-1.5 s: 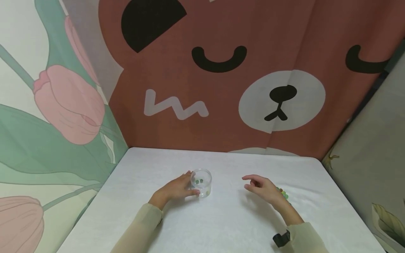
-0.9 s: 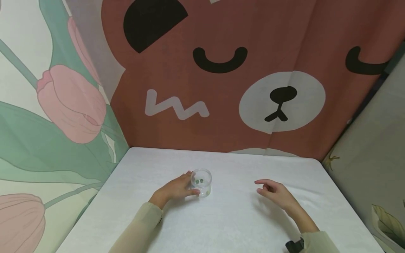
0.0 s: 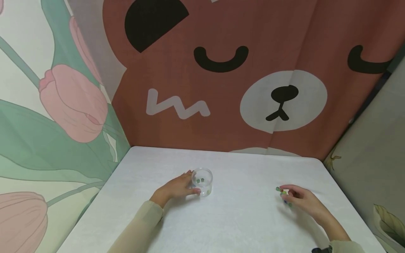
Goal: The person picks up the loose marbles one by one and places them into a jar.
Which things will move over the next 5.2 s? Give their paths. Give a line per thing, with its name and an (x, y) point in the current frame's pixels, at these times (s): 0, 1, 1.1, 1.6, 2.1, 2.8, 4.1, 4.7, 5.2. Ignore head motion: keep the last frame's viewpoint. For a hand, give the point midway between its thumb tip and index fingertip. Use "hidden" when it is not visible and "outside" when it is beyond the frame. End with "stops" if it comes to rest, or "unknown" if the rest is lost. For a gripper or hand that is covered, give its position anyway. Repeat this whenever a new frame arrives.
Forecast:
pale clear marble: hidden (293, 204) (293, 204) (293, 204) (293, 204) (291, 203) (281, 192) (270, 188) (262, 185)
right hand: (283, 192) (290, 202) (290, 202) (290, 205) (288, 204) (289, 205) (282, 192) (271, 187) (263, 185)

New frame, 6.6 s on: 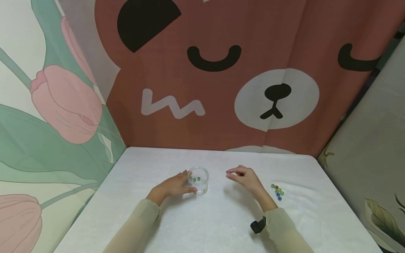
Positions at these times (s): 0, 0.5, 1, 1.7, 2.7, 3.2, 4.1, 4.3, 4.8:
pale clear marble: (227, 174) (215, 171) (206, 170) (200, 172) hidden hidden hidden hidden hidden
right hand: (228, 174) (215, 172) (207, 171) (201, 173) (227, 173) (247, 177) (281, 187) (286, 188) (287, 192)

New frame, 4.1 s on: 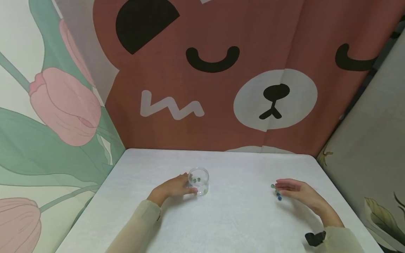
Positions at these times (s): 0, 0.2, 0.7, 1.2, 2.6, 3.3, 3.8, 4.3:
green glass marble: (283, 193) (283, 193) (283, 193) (283, 192) (278, 186) (260, 178) (249, 174) (238, 172)
right hand: (280, 187) (286, 188) (287, 192) (284, 193) (280, 188) (261, 178) (250, 174) (239, 172)

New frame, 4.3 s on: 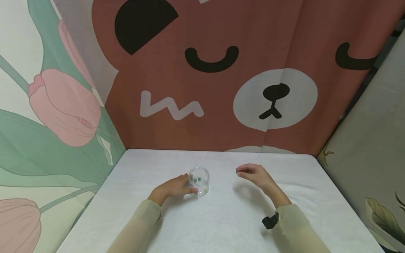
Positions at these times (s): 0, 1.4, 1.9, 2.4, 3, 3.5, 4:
green glass marble: (237, 172) (210, 169) (203, 170) hidden hidden hidden hidden
right hand: (239, 172) (211, 170) (204, 171) (204, 169) (210, 169) (227, 171) (245, 177)

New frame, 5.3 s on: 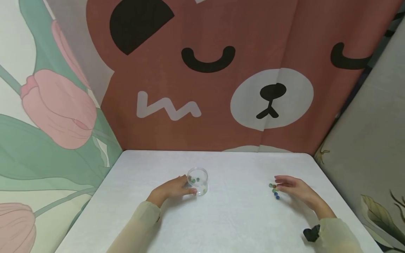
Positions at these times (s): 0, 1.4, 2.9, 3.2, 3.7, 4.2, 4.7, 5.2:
yellow glass marble: hidden (275, 188) (259, 174) (252, 173) (238, 171) (225, 170) (214, 170) (206, 171)
right hand: (277, 183) (277, 188) (259, 175) (253, 173) (239, 172) (225, 170) (215, 170) (207, 172)

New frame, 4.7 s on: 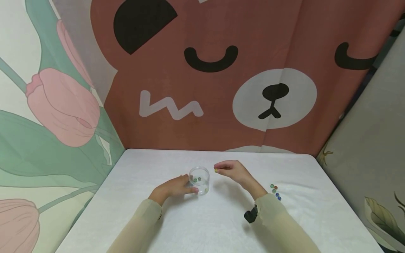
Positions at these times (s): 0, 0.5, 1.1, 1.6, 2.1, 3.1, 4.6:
yellow glass marble: (216, 170) (207, 171) (204, 172) (200, 193) stops
right hand: (217, 170) (209, 171) (205, 172) (211, 169) (226, 172) (257, 180) (278, 188)

